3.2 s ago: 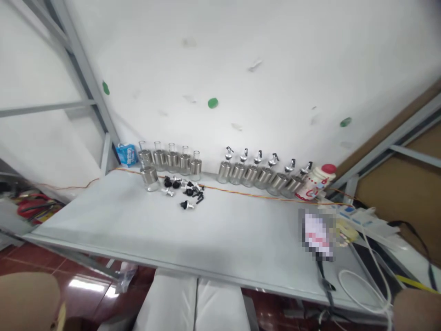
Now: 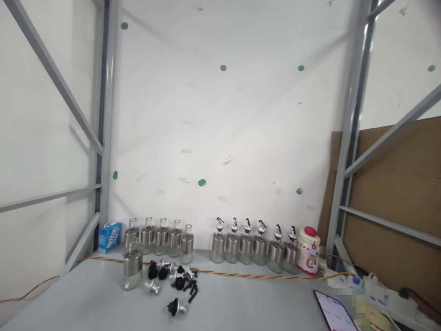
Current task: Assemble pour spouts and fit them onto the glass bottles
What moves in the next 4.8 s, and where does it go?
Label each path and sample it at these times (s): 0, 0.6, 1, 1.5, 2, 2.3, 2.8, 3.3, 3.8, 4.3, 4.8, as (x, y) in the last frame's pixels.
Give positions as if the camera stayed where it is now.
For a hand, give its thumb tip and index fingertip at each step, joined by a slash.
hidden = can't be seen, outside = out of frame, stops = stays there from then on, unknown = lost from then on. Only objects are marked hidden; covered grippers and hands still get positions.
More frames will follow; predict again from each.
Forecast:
silver pour spout with black stopper: (176, 307) (176, 307) (176, 307) (179, 298) (209, 292) (210, 292) (208, 289) (175, 271) (183, 276) (192, 281) (201, 286)
small black plastic spout lever: (193, 295) (193, 295) (193, 295) (193, 295) (193, 295) (193, 295) (193, 295) (193, 295) (193, 297) (205, 289) (222, 287)

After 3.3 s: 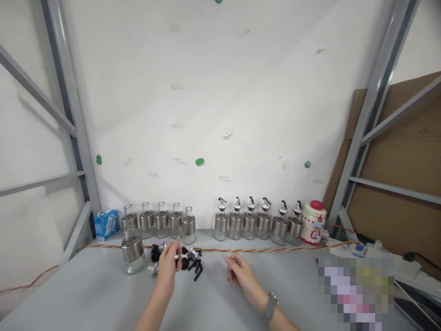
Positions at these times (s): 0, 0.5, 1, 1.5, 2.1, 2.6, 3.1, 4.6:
silver pour spout with black stopper: (175, 257) (185, 260) (195, 264) (204, 267) (209, 273) (208, 280) (209, 272) (212, 278)
small black plastic spout lever: (198, 274) (197, 276) (208, 268) (226, 266) (222, 269) (218, 272) (224, 261) (218, 275)
left hand: (181, 239)/(179, 253) (180, 241)/(178, 254) (182, 241)/(181, 252) (218, 264)/(213, 267) (221, 270)/(216, 278) (217, 261)/(212, 278) (223, 277)/(215, 272) (219, 277)/(222, 278)
right hand: (225, 255)/(231, 266) (201, 269)/(204, 263) (210, 260)/(212, 264) (224, 257)/(230, 254) (223, 262)/(223, 267) (222, 267)/(221, 271) (229, 257)/(230, 270) (224, 266)/(231, 278)

